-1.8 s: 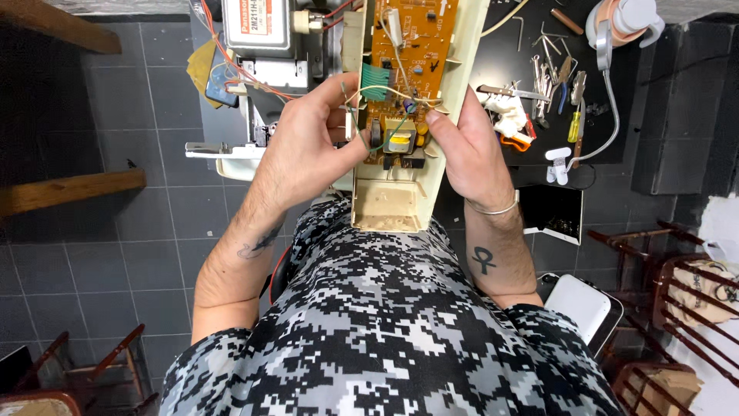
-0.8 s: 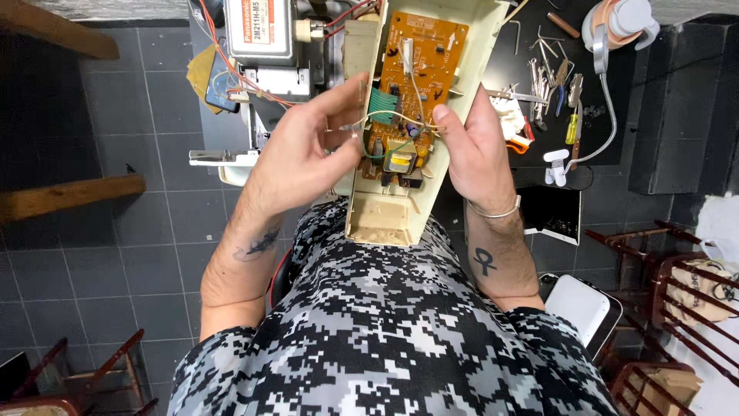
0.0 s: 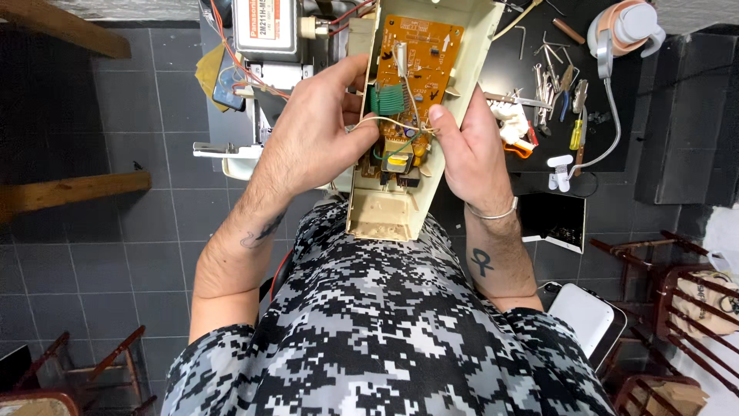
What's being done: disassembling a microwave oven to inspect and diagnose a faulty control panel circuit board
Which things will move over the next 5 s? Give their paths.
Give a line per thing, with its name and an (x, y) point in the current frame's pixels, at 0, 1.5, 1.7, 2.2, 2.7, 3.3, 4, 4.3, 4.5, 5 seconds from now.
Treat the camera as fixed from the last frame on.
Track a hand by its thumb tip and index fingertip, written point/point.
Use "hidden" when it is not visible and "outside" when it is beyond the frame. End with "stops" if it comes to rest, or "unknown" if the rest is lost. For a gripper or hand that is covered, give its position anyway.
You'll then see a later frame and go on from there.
left hand: (367, 123)/(389, 82) (364, 60)/(384, 52) (365, 59)/(366, 52) (367, 120)/(380, 48) (373, 111)/(380, 76) (376, 109)/(376, 69) (374, 111)/(387, 66) (374, 106)/(378, 75) (375, 104)/(380, 70) (381, 104)/(393, 52)
right hand: (438, 106)/(437, 73) (431, 109)/(431, 74) (430, 108)/(429, 75) (442, 103)/(440, 71) (433, 108)/(435, 67) (442, 115)/(434, 84) (432, 110)/(433, 77) (429, 134)/(435, 78) (430, 131)/(430, 90) (438, 134)/(433, 97)

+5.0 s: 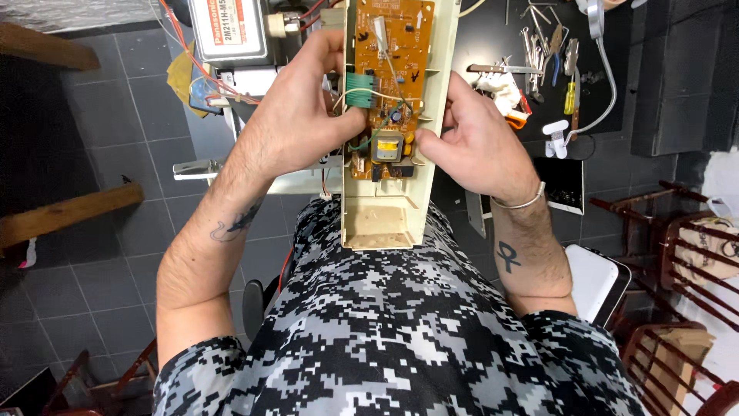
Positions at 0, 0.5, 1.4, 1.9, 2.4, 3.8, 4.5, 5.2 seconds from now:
left hand: (358, 110)/(363, 52) (355, 110)/(364, 54) (355, 105)/(376, 53) (363, 99)/(363, 52) (354, 101)/(375, 51) (355, 105)/(372, 58) (354, 112)/(359, 37) (373, 112)/(368, 22)
right hand: (421, 132)/(412, 92) (420, 132)/(410, 89) (428, 104)/(418, 73) (430, 103)/(424, 77) (427, 100)/(420, 74) (423, 102)/(412, 71) (415, 135)/(412, 80) (407, 130)/(405, 87)

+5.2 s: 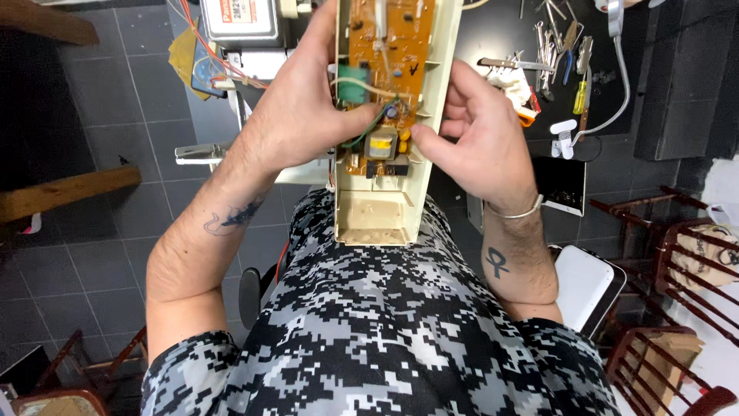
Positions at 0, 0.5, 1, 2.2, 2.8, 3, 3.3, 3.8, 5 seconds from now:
cream microwave control panel with orange circuit board: (389, 99) (382, 102) (391, 100) (408, 104) (471, 58) (462, 56) (443, 52) (427, 49) (420, 71)
left hand: (376, 104)/(374, 8) (370, 115)/outside (365, 122)/outside (383, 50)/outside outside outside outside outside (371, 14)/outside
right hand: (409, 125)/(410, 80) (408, 128)/(409, 72) (413, 130)/(415, 74) (431, 135)/(436, 98) (491, 86)/(484, 55) (485, 84)/(475, 51) (468, 78)/(458, 40) (453, 76)/(445, 39) outside

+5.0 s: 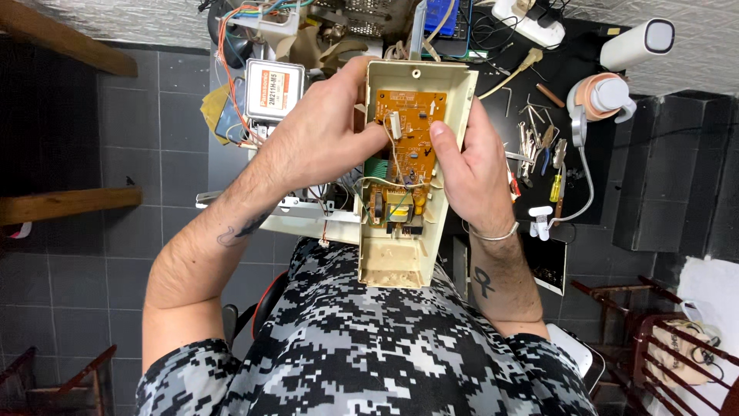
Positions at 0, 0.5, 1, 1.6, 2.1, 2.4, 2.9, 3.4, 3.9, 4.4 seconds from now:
left hand: (377, 128)/(393, 88) (378, 127)/(388, 92) (387, 129)/(393, 87) (394, 137)/(388, 87) (394, 135)/(384, 92) (372, 131)/(387, 84) (377, 130)/(383, 94) (388, 141)/(377, 71) (370, 177)/(373, 154) (360, 182)/(355, 165)
right hand: (439, 123)/(437, 96) (438, 124)/(440, 91) (438, 126)/(440, 96) (437, 135)/(429, 122) (425, 128)/(427, 103) (419, 126)/(424, 97) (421, 125)/(425, 100) (424, 125)/(428, 100) stops

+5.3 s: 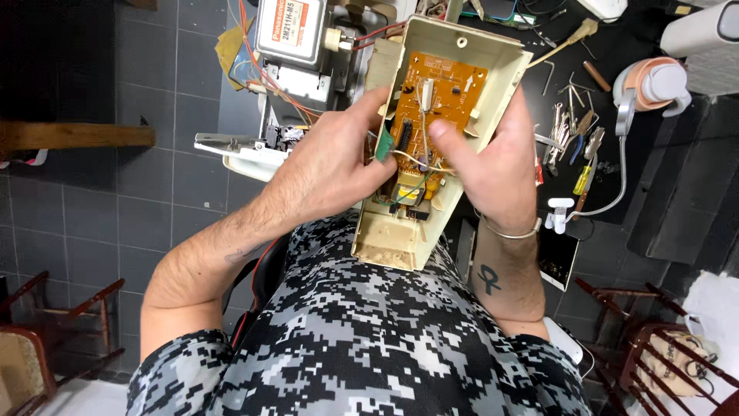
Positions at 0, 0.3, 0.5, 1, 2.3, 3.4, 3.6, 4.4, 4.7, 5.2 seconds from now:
cream microwave control panel with orange circuit board: (432, 139) (432, 140) (436, 141) (429, 139) (415, 138) (414, 140) (413, 139) (417, 135) (414, 116) (426, 111)
left hand: (394, 154)/(405, 98) (397, 152)/(398, 106) (397, 150)/(396, 110) (387, 147)/(392, 109) (395, 157)/(389, 92) (395, 152)/(397, 90) (396, 148)/(400, 93) (401, 142)/(387, 53) (401, 120)/(369, 26) (404, 111)/(386, 18)
right hand: (445, 117)/(472, 75) (419, 132)/(471, 79) (422, 132)/(472, 81) (419, 123)/(472, 68) (444, 147)/(437, 144) (436, 172)/(436, 144) (434, 173)/(434, 147) (438, 171)/(437, 133) (452, 199)/(435, 144) (415, 203)/(440, 150)

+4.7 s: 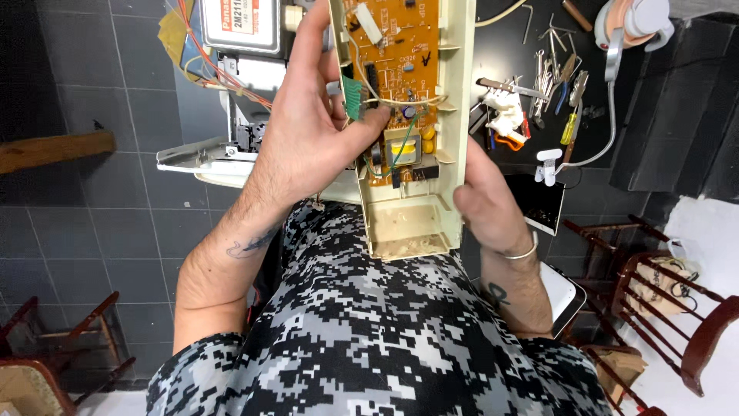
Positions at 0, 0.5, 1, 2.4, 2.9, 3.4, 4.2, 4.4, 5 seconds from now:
cream microwave control panel with orange circuit board: (402, 99) (414, 92) (432, 83) (440, 88) (433, 86) (430, 81) (438, 77) (438, 73) (426, 70)
left hand: (387, 106)/(336, 0) (391, 98)/outside (367, 108)/outside (373, 104)/(358, 43) (375, 110)/(380, 74) (376, 96)/(391, 42) (395, 105)/(396, 57) (395, 88)/(392, 78) (370, 84)/(364, 78)
right hand: (455, 188)/(426, 125) (413, 192)/(432, 129) (418, 187)/(438, 130) (427, 183)/(458, 124) (426, 184)/(457, 118) (423, 184)/(451, 120) (437, 173)/(461, 112) (436, 172)/(462, 112) (432, 172)/(456, 107)

